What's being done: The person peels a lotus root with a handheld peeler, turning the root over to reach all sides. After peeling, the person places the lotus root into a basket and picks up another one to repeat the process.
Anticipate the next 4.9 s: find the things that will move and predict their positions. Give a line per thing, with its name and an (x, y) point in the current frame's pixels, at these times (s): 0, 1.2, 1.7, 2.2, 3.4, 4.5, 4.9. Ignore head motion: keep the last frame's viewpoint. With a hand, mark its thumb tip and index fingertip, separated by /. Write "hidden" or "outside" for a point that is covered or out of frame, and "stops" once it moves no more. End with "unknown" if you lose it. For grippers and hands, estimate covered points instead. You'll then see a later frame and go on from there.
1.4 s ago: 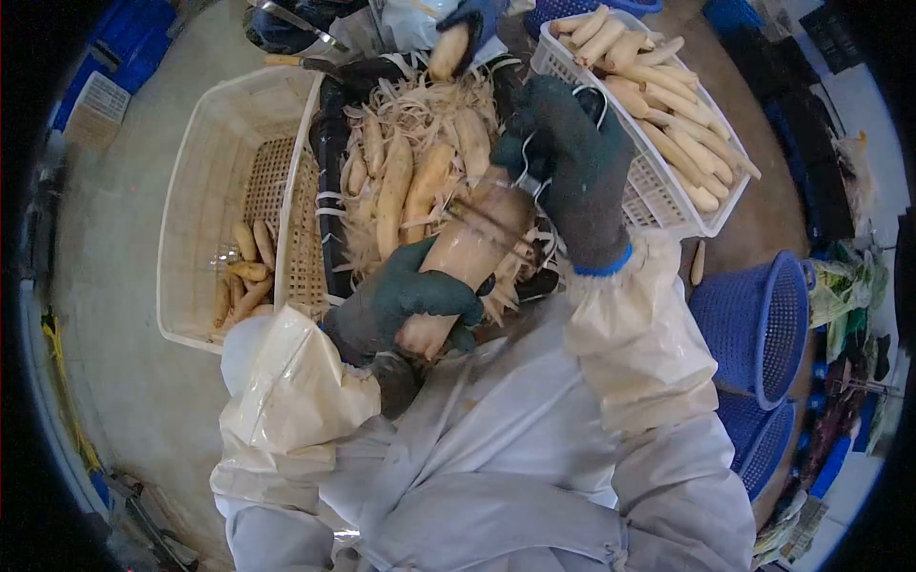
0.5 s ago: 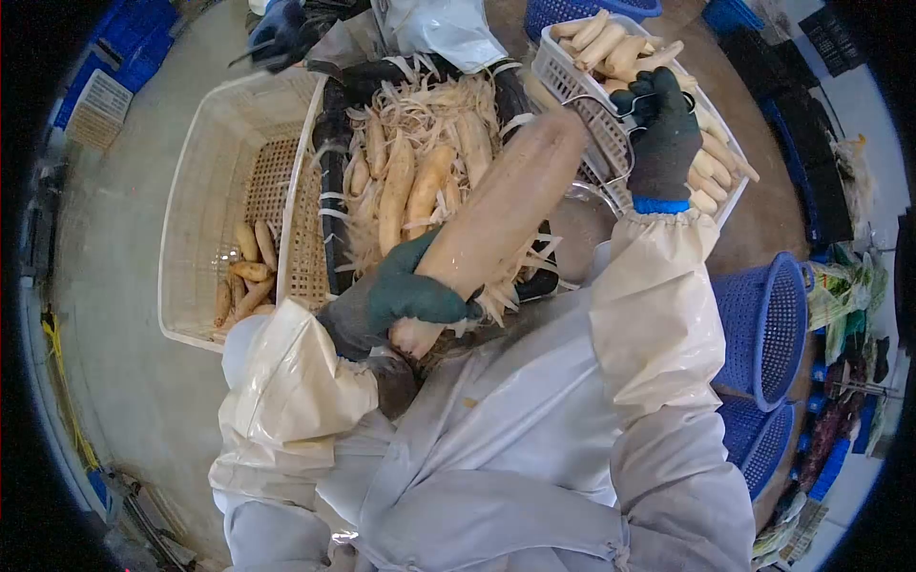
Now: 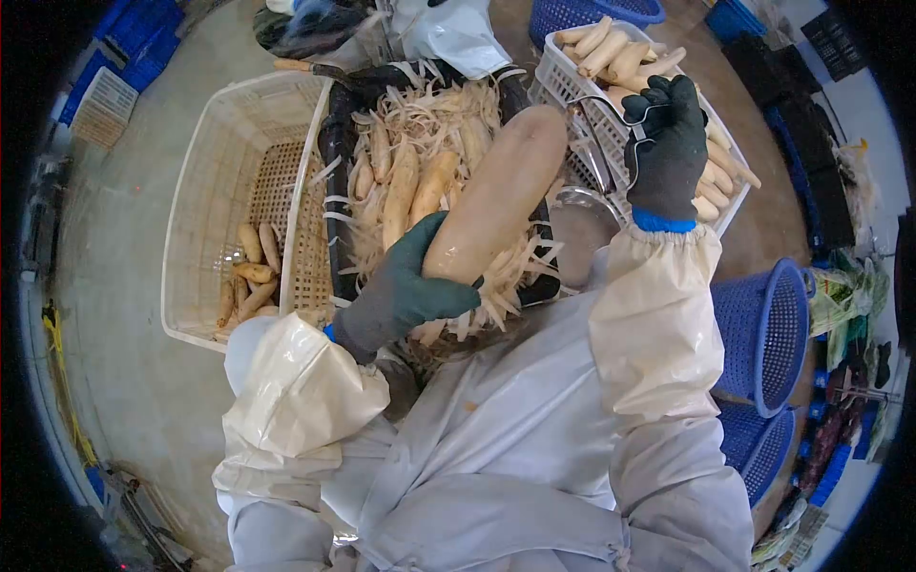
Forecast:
large lotus root: (490, 212) (483, 241) (466, 225) (475, 258) (442, 189) (496, 250) (499, 256)
metal handheld peeler: (630, 134) (595, 166) (617, 140) (529, 199) (539, 153) (633, 130) (623, 131)
left hand: (474, 295)/(467, 223) (483, 305)/(487, 257) (464, 275)/(476, 255) (482, 286)/(485, 264) (441, 199)/(491, 185) (490, 291)/(506, 251) (477, 295)/(501, 267)
right hand: (668, 92)/(655, 81) (605, 111)/(611, 96) (631, 105)/(646, 81) (560, 114)/(555, 96) (596, 74)/(579, 97) (644, 97)/(660, 77) (646, 98)/(651, 87)

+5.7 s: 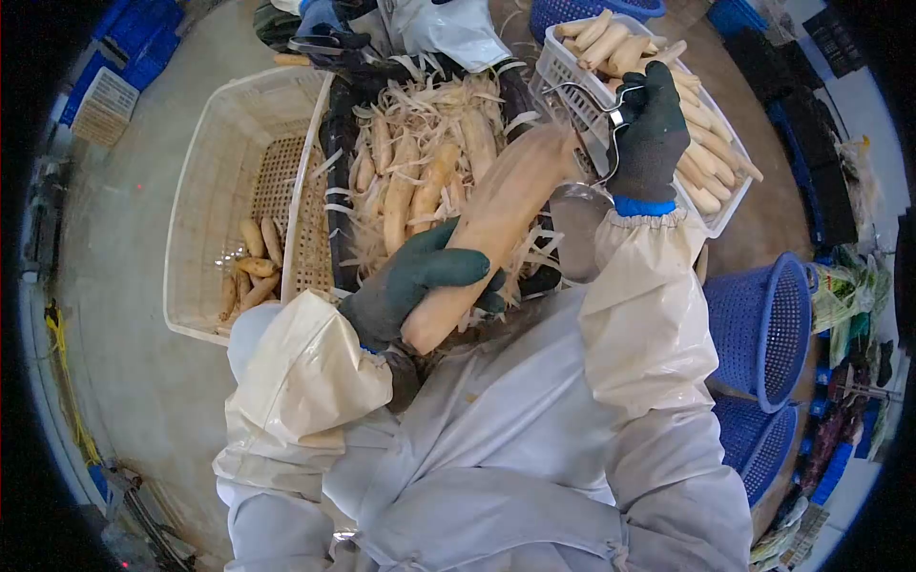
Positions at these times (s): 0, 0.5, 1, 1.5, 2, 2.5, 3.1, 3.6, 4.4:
large lotus root: (487, 232) (456, 202) (512, 260) (483, 245) (486, 252) (473, 222) (486, 237) (479, 246) (480, 264)
metal handheld peeler: (613, 120) (604, 129) (618, 130) (593, 139) (602, 139) (604, 132) (628, 128) (597, 147) (536, 156)
left hand: (478, 258)/(500, 240) (471, 240)/(485, 224) (498, 320)/(508, 258) (476, 279)/(499, 277) (460, 294)/(502, 286) (465, 239)/(493, 227) (478, 275)/(504, 270) (464, 273)/(494, 285) (491, 279)/(502, 280)
right hand: (630, 89)/(643, 69) (621, 90)/(635, 62) (643, 94)/(644, 82) (620, 86)/(624, 79) (633, 99)/(636, 90) (649, 82)/(626, 90) (667, 83)/(654, 88) (625, 88)/(625, 91) (562, 112)/(566, 100)

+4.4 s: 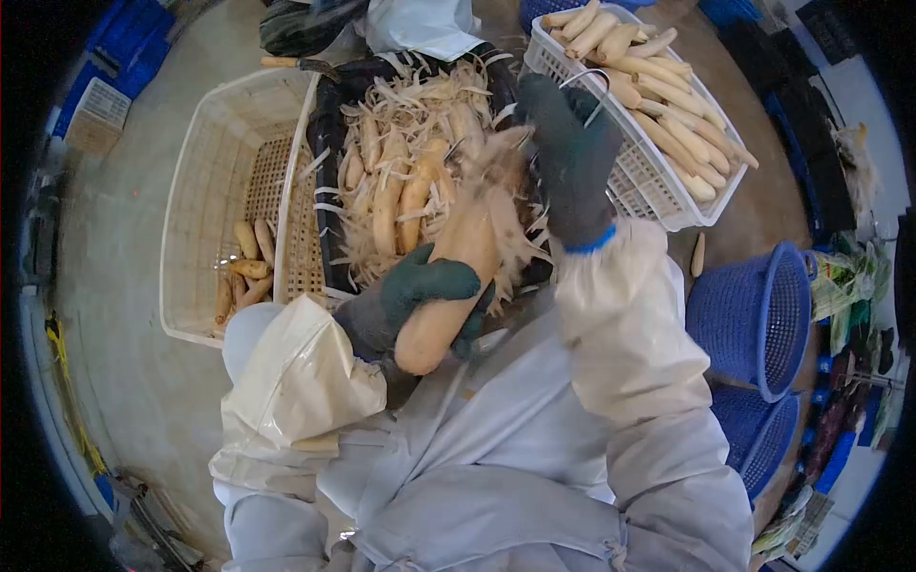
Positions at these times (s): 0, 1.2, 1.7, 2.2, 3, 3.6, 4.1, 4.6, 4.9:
large lotus root: (461, 257) (440, 135) (407, 177) (396, 161) (477, 252) (428, 266) stops
metal handheld peeler: (518, 146) (508, 194) (503, 191) (496, 188) (574, 125) (521, 133) (478, 150) (466, 160) (482, 147)
left hand: (472, 272)/(486, 273) (402, 193)/(378, 130) (378, 154)/(345, 110) (382, 172)/(408, 161) (480, 270)/(497, 238) (430, 200)/(414, 168) (423, 185)/(406, 161) (431, 197)/(425, 172) (418, 190)/(415, 177)
right hand: (543, 100)/(547, 88) (508, 128)/(491, 125) (444, 178)/(422, 166) (470, 124)/(463, 125) (616, 76)/(600, 76) (595, 75)/(536, 75) (548, 90)/(500, 103) (534, 101)/(492, 106) (543, 95)/(510, 95)

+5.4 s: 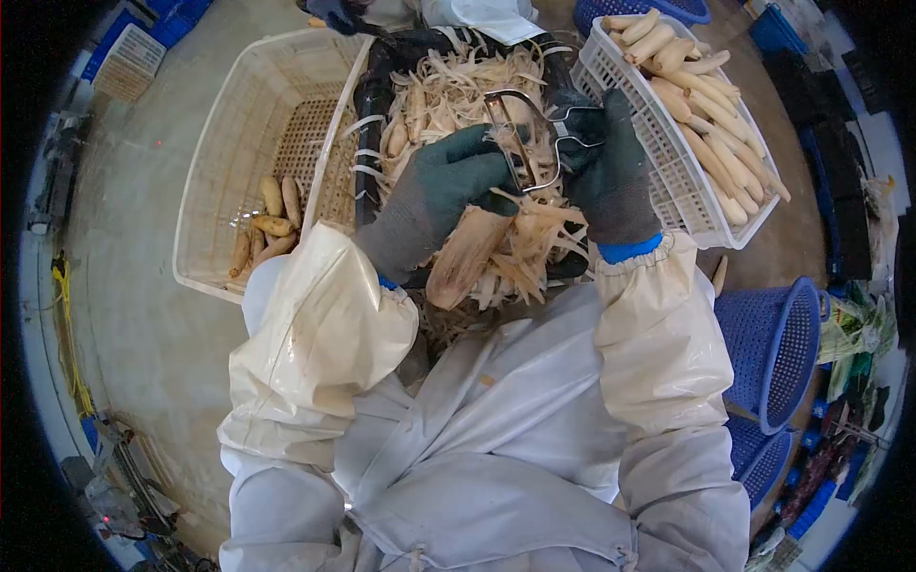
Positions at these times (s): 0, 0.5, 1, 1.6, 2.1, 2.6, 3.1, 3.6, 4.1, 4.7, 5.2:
large lotus root: (472, 246) (472, 246) (472, 246) (488, 234) (503, 231) (526, 238) (511, 229) (504, 198) (485, 168) (460, 136) (489, 161)
metal handheld peeler: (554, 132) (589, 116) (549, 134) (575, 145) (554, 182) (682, 129) (540, 189) (606, 144) (658, 106) (579, 106) (640, 87)
left hand: (501, 161)/(516, 148) (460, 160)/(456, 141) (491, 151)/(495, 155) (500, 271)/(468, 216) (526, 249)/(523, 207) (530, 299)/(533, 220) (540, 275)/(530, 189) (507, 236)/(524, 191) (472, 206)/(505, 185) (443, 154)/(507, 149) (474, 199)/(517, 189)
right hand: (622, 97)/(579, 94) (649, 89)/(600, 86) (615, 94)/(568, 101) (613, 102)/(587, 105) (577, 100)/(564, 115) (703, 113)/(707, 94) (559, 111)/(553, 115) (627, 102)/(631, 76) (696, 66)/(677, 70) (590, 75)/(596, 53) (645, 80)/(649, 48)

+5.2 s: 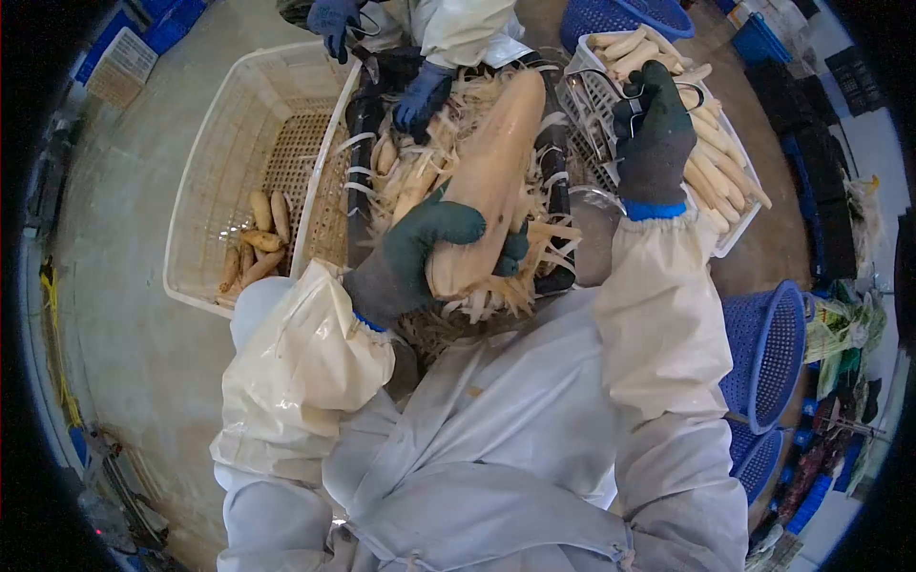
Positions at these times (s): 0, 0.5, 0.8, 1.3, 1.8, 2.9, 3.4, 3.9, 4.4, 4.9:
large lotus root: (487, 183) (515, 217) (512, 237) (501, 214) (497, 212) hidden (445, 227) stops
metal handheld peeler: (627, 109) (633, 113) (618, 132) (624, 116) (634, 118) (509, 175) (547, 142) (534, 150) (559, 132) (535, 147)
left hand: (473, 219)/(511, 208) (483, 253)/(521, 232) (476, 263)/(511, 237) (492, 248)/(512, 206) (483, 248)/(506, 208) (484, 202)/(479, 184) (436, 159)/(418, 130) (483, 185)/(485, 183) (434, 164)/(430, 159) (472, 175)/(467, 158)
right hand: (631, 102)/(636, 71) (641, 89)/(642, 84) (637, 95)/(635, 102) (636, 103)/(646, 74) (660, 95)/(658, 95) (515, 135)/(518, 139) (576, 107)/(567, 123) (563, 115)/(551, 123) (591, 102)/(568, 109) (549, 143)/(557, 106)

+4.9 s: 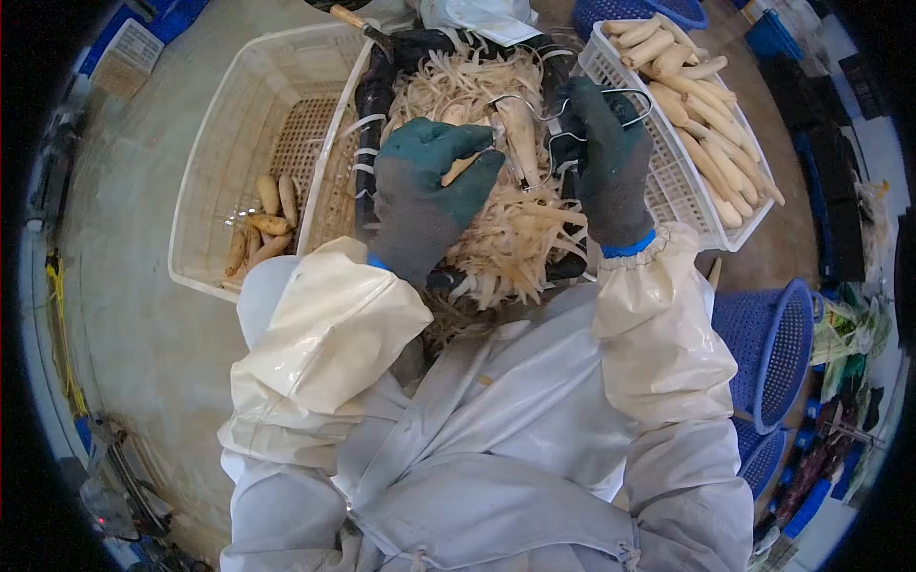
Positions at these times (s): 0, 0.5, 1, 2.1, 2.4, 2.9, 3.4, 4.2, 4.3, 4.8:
large lotus root: (461, 174) (461, 174) (461, 174) (506, 202) (524, 236) (522, 235) (506, 212) (481, 199) (476, 208) hidden
metal handheld peeler: (550, 129) (525, 147) (560, 131) (590, 146) (624, 135) (625, 135) (631, 128) (634, 127) (625, 127) (574, 141)
left hand: (484, 155)/(479, 138) (487, 172)/(487, 165) (452, 189)/(424, 137) (521, 250)/(511, 193) (519, 278)/(517, 218) (512, 269)/(516, 230) (486, 234)/(503, 214) (489, 209)/(501, 195) (487, 205)/(495, 199) (513, 188)/(492, 149)
right hand: (564, 124)/(573, 87) (550, 110)/(549, 112) (590, 106)/(584, 93) (610, 93)/(601, 108) (641, 89)/(638, 99) (640, 89)/(642, 97) (649, 86)/(643, 97) (652, 98)/(652, 98) (652, 97)/(647, 87) (603, 97)/(592, 104)

